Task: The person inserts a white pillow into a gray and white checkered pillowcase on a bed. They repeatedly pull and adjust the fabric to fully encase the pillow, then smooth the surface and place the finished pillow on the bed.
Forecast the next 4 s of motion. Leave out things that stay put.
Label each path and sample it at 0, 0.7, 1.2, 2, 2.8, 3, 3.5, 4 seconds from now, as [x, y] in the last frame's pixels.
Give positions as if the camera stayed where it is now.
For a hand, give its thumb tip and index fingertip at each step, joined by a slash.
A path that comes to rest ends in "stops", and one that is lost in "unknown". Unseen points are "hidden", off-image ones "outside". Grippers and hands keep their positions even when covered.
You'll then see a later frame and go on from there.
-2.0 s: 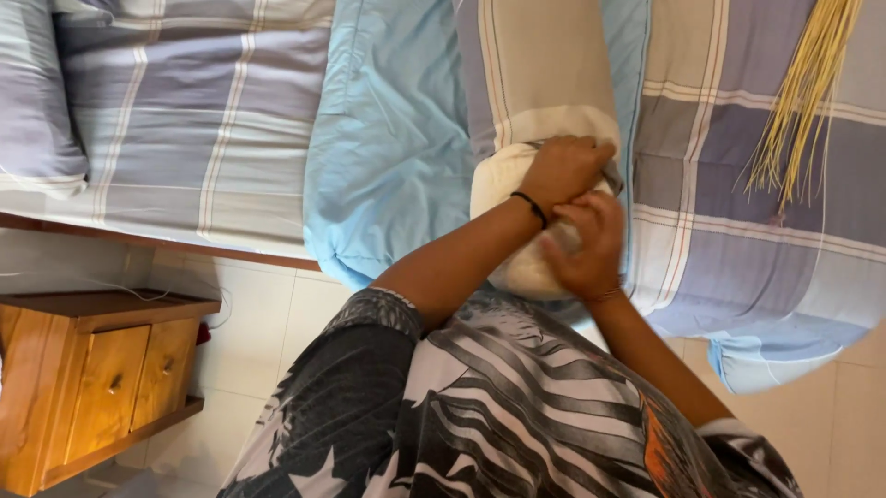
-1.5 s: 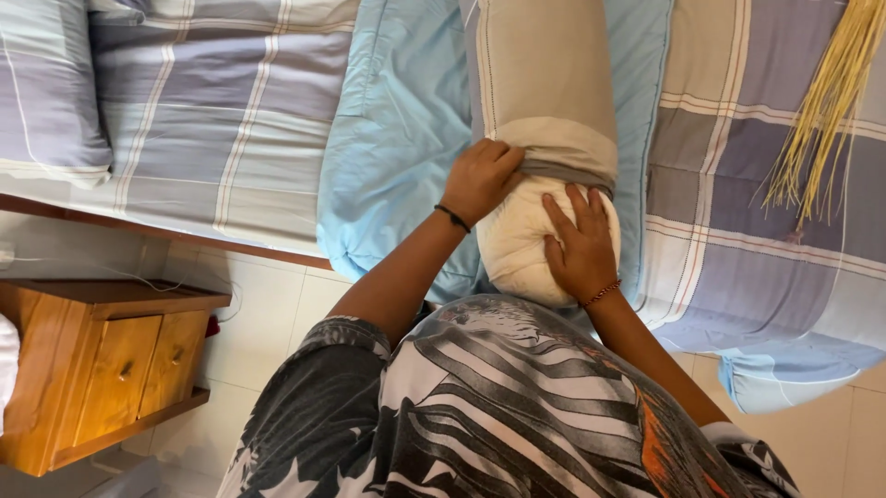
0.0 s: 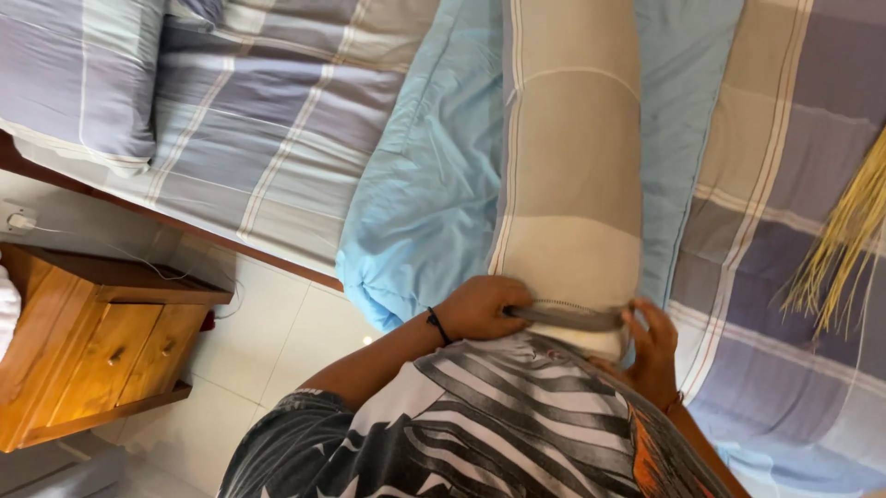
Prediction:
white bolster pillow: [581, 340] [604, 295] [579, 271] [561, 265] [553, 293] [553, 290] [540, 309] [522, 314]
gray checkered bolster pillowcase: [572, 152] [567, 169] [569, 163] [556, 138] [546, 142] [544, 145] [549, 158] [539, 146]
left hand: [525, 325]/[524, 313] [493, 300]/[495, 275] [559, 252]/[566, 232] [566, 224]/[579, 207] [573, 238]/[574, 229] [564, 240]/[570, 226] [574, 275]/[583, 264] [523, 286]/[532, 267]
right hand: [585, 360]/[619, 324] [526, 296]/[543, 266] [539, 311]/[578, 272] [539, 290]/[598, 247] [585, 232]/[592, 213] [587, 227]/[594, 218] [580, 292]/[591, 279] [520, 332]/[544, 300]

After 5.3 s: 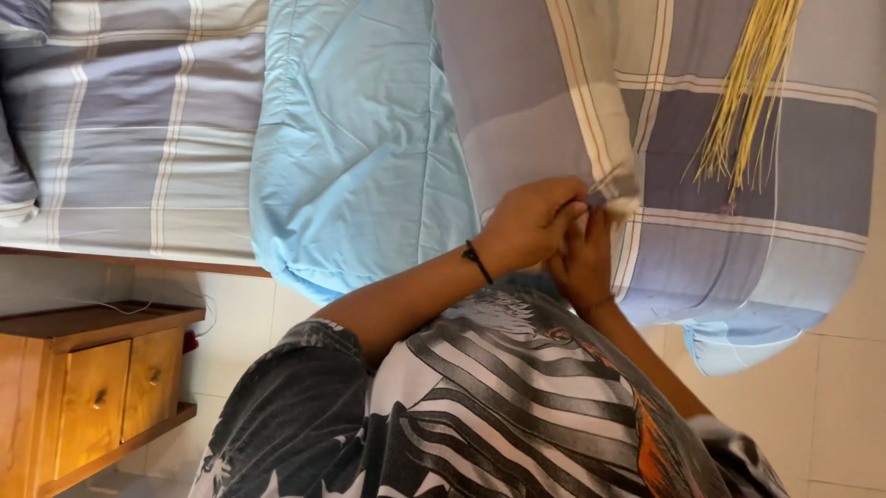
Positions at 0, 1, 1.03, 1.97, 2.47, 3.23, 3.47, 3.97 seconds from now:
white bolster pillow: hidden [529, 305] [530, 313] [558, 286] [505, 292] hidden hidden hidden
gray checkered bolster pillowcase: [533, 97] [492, 124] [487, 132] [459, 76] [422, 128] [403, 112] stops
checkered rectangular pillow: [11, 173] [11, 173] [11, 173] [11, 173] [11, 173] [11, 173] outside outside
left hand: [581, 207]/[580, 200] [479, 277]/[462, 271] [472, 260]/[455, 246] [415, 348]/[389, 290] [220, 405]/[196, 370] outside outside outside
right hand: [546, 252]/[561, 214] [570, 320]/[563, 291] [612, 299]/[601, 279] [547, 121]/[561, 103] [477, 145]/[488, 130] [263, 182]/[271, 163] [197, 182]/[208, 178] [66, 92]/[96, 92]

